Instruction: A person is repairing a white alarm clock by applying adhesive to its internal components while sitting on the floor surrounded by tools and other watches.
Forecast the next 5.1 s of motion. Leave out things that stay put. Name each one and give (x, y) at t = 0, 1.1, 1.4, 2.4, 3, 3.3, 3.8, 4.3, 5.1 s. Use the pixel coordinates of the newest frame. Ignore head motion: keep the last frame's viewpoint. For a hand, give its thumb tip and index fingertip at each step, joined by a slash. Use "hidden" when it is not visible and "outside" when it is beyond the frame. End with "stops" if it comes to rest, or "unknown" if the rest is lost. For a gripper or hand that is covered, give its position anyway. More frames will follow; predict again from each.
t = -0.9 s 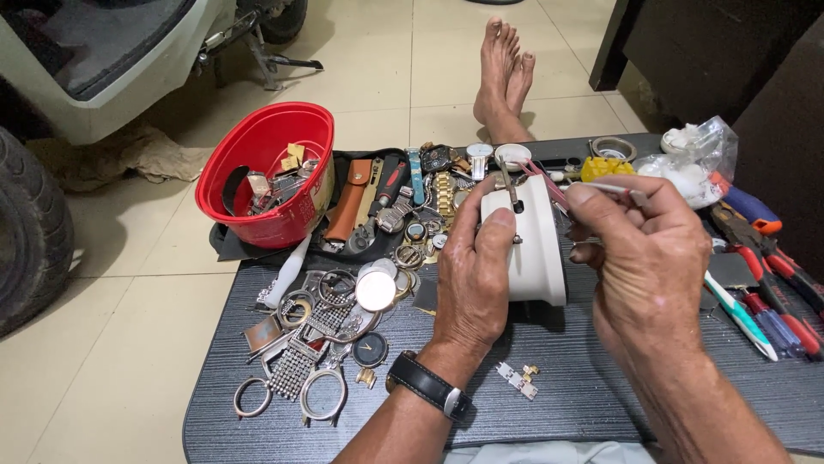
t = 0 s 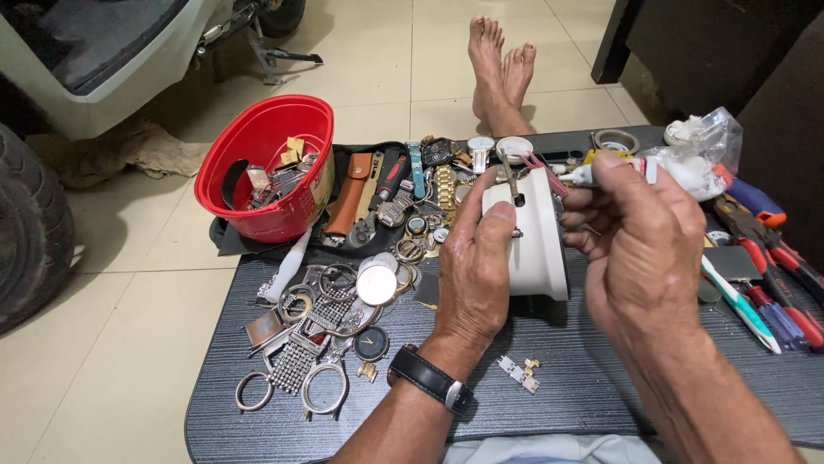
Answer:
small white glue tube: (608, 173) (601, 177) (600, 176) (593, 163) (591, 163) (587, 161) (591, 165) (600, 191) (613, 241)
right hand: (613, 158)/(598, 162) (598, 164)/(588, 169) (596, 165)/(592, 173) (596, 152)/(587, 162) (597, 150)/(586, 161) (587, 150)/(582, 158) (597, 153)/(586, 167) (600, 184)/(594, 188) (614, 229)/(606, 239)

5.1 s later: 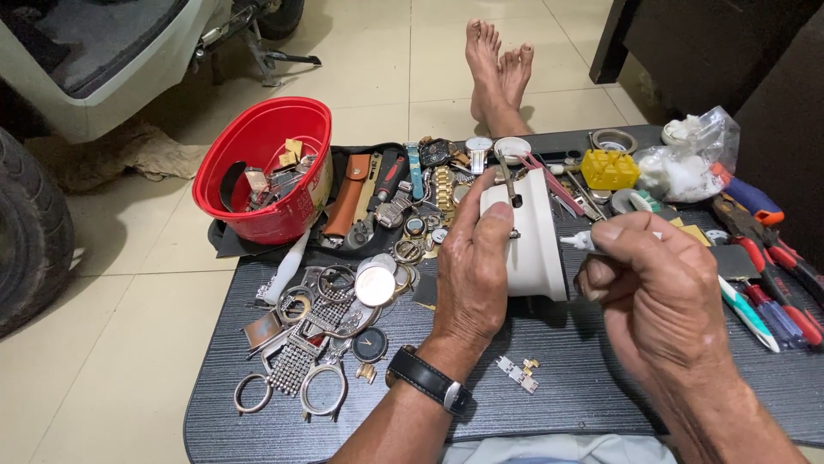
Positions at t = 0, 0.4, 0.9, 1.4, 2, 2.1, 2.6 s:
small white glue tube: (610, 241) (612, 251) (606, 224) (616, 228) (604, 253) stops
right hand: (611, 229)/(603, 239) (610, 239)/(610, 246) (606, 213)/(604, 218) (622, 224)/(617, 225) (605, 246)/(602, 251) (602, 248)/(596, 254) (601, 244)/(593, 250)

